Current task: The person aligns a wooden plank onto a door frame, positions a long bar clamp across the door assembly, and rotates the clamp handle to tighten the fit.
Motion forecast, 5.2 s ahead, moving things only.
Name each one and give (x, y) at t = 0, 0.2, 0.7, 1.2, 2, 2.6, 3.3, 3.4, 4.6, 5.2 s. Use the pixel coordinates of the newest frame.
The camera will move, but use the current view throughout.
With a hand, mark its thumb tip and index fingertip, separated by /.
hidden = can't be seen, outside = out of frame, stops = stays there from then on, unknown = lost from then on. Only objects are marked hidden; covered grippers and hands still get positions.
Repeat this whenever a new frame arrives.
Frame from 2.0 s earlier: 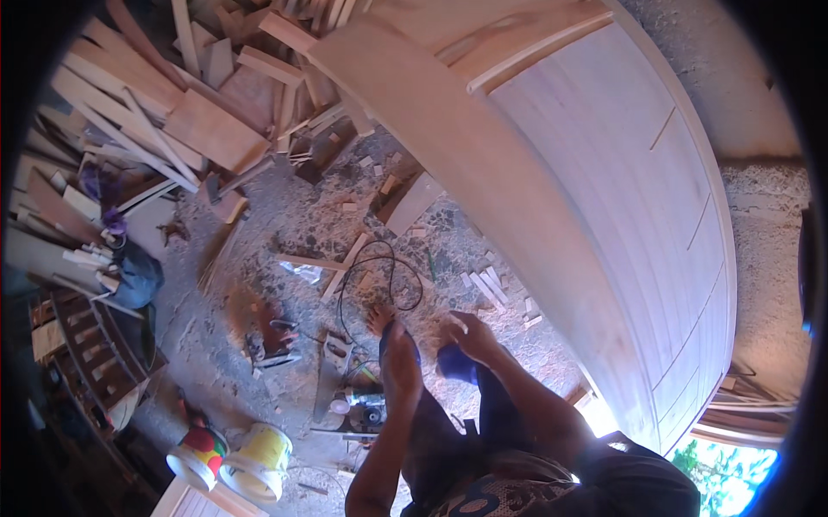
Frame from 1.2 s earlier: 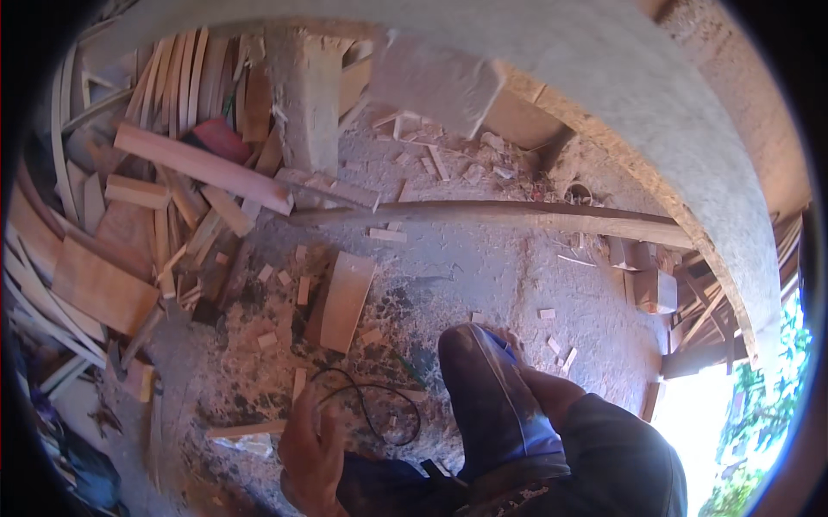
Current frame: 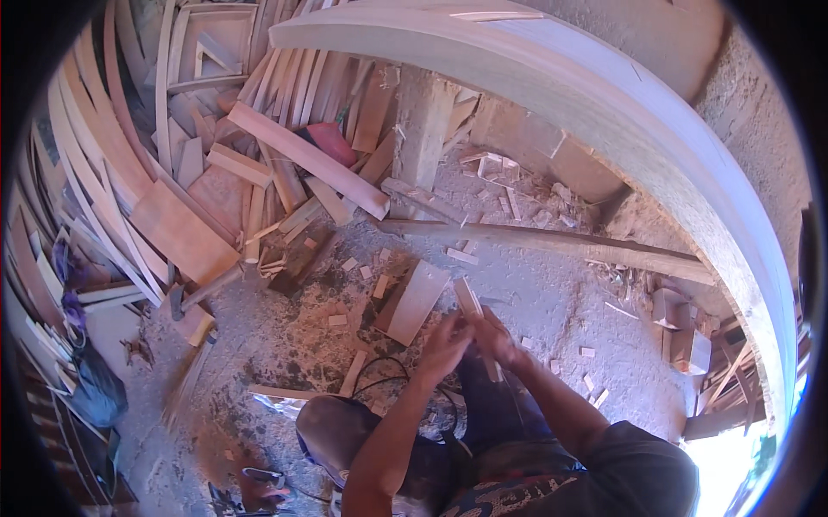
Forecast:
short thin wooden strip: (476, 326) (475, 325) (472, 330) (470, 310) (609, 234) (604, 247) (650, 157) (645, 153) (624, 114) (624, 110)
left hand: (473, 327)/(468, 312) (461, 316)/(464, 304) (454, 308)/(456, 307) (473, 296)/(471, 300) (494, 144)/(520, 115) (486, 151)/(527, 121) (510, 136)/(536, 97) (526, 144)/(545, 99) (500, 133)/(549, 91) (504, 134)/(556, 85)
right hand: (469, 315)/(464, 309) (465, 321)/(463, 299) (464, 321)/(459, 308) (482, 320)/(484, 310) (612, 249)/(613, 232) (609, 265)/(610, 247) (656, 189)/(656, 170) (657, 179)/(656, 163) (648, 137)/(641, 117) (634, 118)/(631, 106)

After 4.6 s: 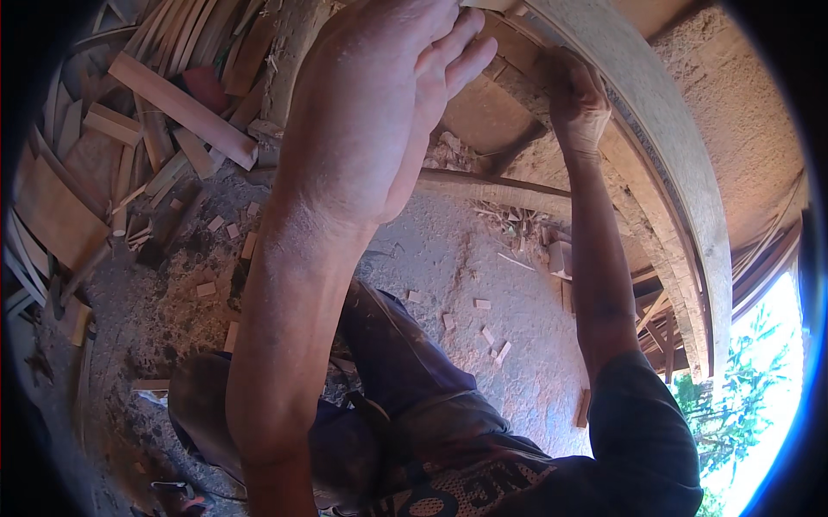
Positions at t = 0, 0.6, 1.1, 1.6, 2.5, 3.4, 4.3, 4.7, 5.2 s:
short thin wooden strip: (541, 49) (542, 44) (522, 30) (512, 21) hidden hidden hidden hidden hidden
left hand: outside outside outside outside outside (662, 5)/outside (633, 217)/(613, 159) (620, 177)/(594, 137) (536, 62)/(513, 29)
right hand: (567, 75)/(562, 54) (553, 54)/(552, 42) (529, 32)/(534, 14) (516, 18)/(524, 10) (502, 29)/(509, 20) (508, 352)/(484, 329) (660, 392)/(645, 397) (656, 391)/(632, 390) (629, 12)/(614, 15)

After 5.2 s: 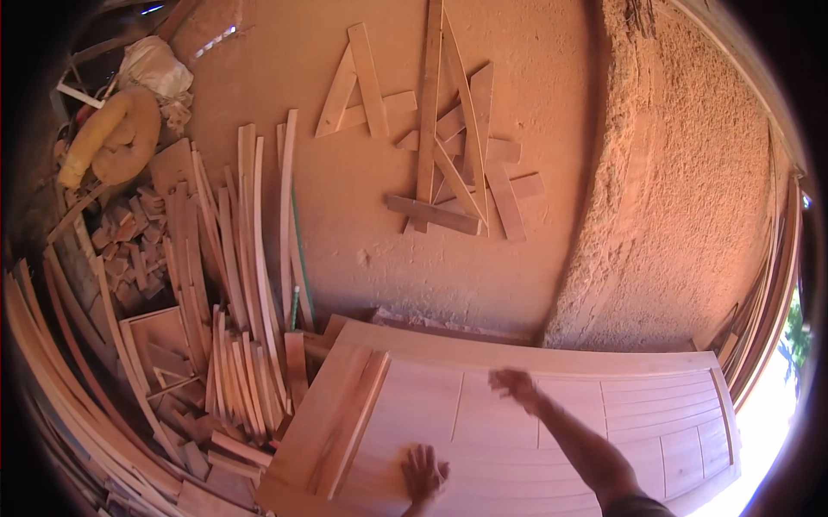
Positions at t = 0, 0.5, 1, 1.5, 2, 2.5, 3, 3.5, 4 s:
large braced wooden square: (444, 136) (444, 136) (464, 146) (683, 361) (736, 444) (739, 449) (743, 448) (738, 443) (731, 433)
left hand: (443, 465)/(425, 449) (443, 471)/(427, 454) (439, 467)/(422, 450) (603, 431)/(588, 395) (712, 475)/(706, 459) (711, 479)/(707, 473) (718, 477)/(719, 460) (713, 476)/(712, 462) (708, 477)/(707, 465)
right hand: (496, 373)/(489, 375) (465, 227)/(460, 230) (519, 227)/(507, 219) (669, 454)/(676, 445) outside unknown

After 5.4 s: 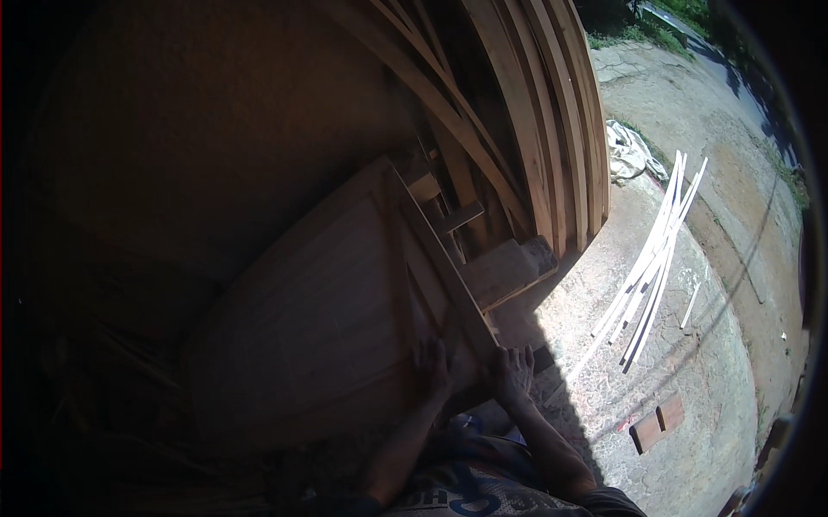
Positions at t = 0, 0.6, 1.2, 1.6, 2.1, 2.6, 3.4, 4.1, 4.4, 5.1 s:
large braced wooden square: (431, 284) (439, 294) (445, 304) (436, 301) (358, 338) (289, 355) (269, 350) stops
left hand: (457, 359)/(439, 341) (459, 357)/(441, 340) (463, 355)/(445, 338) (466, 356)/(453, 335) (388, 424)/(385, 404) (322, 455)/(317, 447) (378, 505)/(374, 499) outside outside outside
right hand: (485, 367)/(501, 352) (490, 367)/(504, 350) (502, 341)/(511, 371) (527, 385)/(530, 391) (446, 417)/(446, 416) (327, 370)/(328, 363) outside outside outside outside

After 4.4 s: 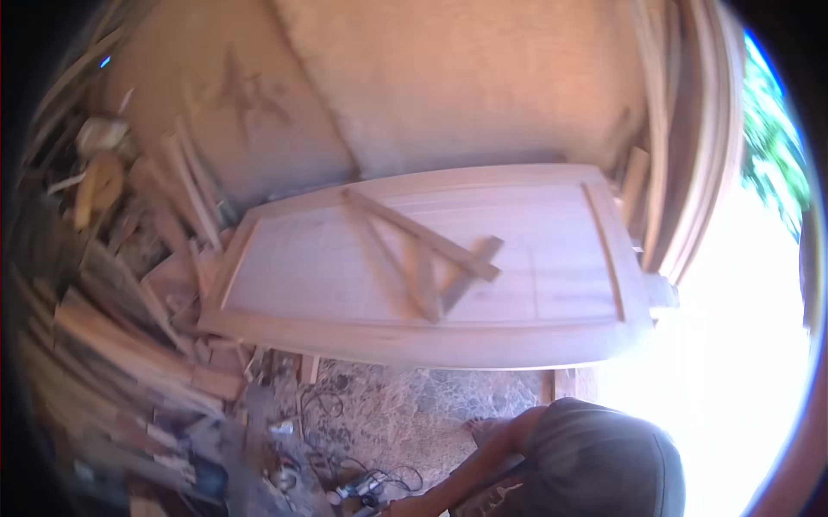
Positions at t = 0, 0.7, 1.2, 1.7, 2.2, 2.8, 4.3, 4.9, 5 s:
long metal bar clamp: hidden hidden (628, 177) (628, 177) (615, 174) (641, 183) (655, 191) (688, 215) (693, 218)
long thin wooden plank: (657, 116) (657, 116) (657, 116) (657, 116) (657, 116) (657, 116) (633, 64) (693, 110) (694, 111)
left hand: (378, 496)/(361, 499) (378, 501)/(352, 501) (498, 382)/(476, 375) (625, 273)/(607, 251) (624, 278)/(606, 256) (624, 278)/(607, 256) (622, 271)/(605, 252) (667, 133)/(654, 129) (675, 128)/(668, 132)
right hand: outside outside (586, 379)/(581, 373) (626, 205)/(625, 200) (597, 175)/(603, 168) (627, 191)/(622, 189) (638, 200)/(632, 195) (668, 222)/(661, 221) (673, 225)/(665, 225)

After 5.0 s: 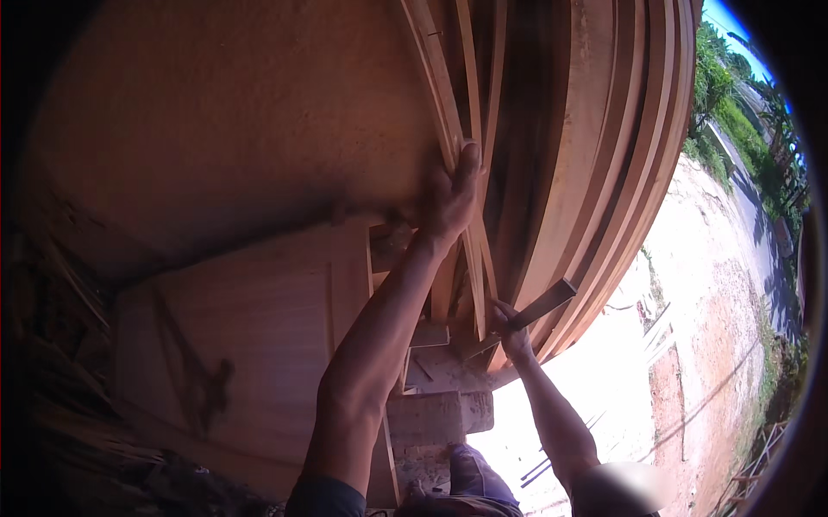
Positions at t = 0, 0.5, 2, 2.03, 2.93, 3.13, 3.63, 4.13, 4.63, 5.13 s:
long metal bar clamp: (514, 324) (528, 361) outside outside outside outside (273, 516) outside outside outside
long thin wooden plank: (449, 136) (482, 175) (391, 342) stops
left hand: (474, 147)/(469, 151) (491, 196)/(469, 168) outside outside (251, 494)/(280, 482) (228, 439)/(251, 433) (209, 489)/(240, 479) outside outside outside
right hand: (495, 308)/(489, 299) (517, 332)/(511, 334) outside outside outside outside outside outside/(383, 510) outside/(377, 511) outside

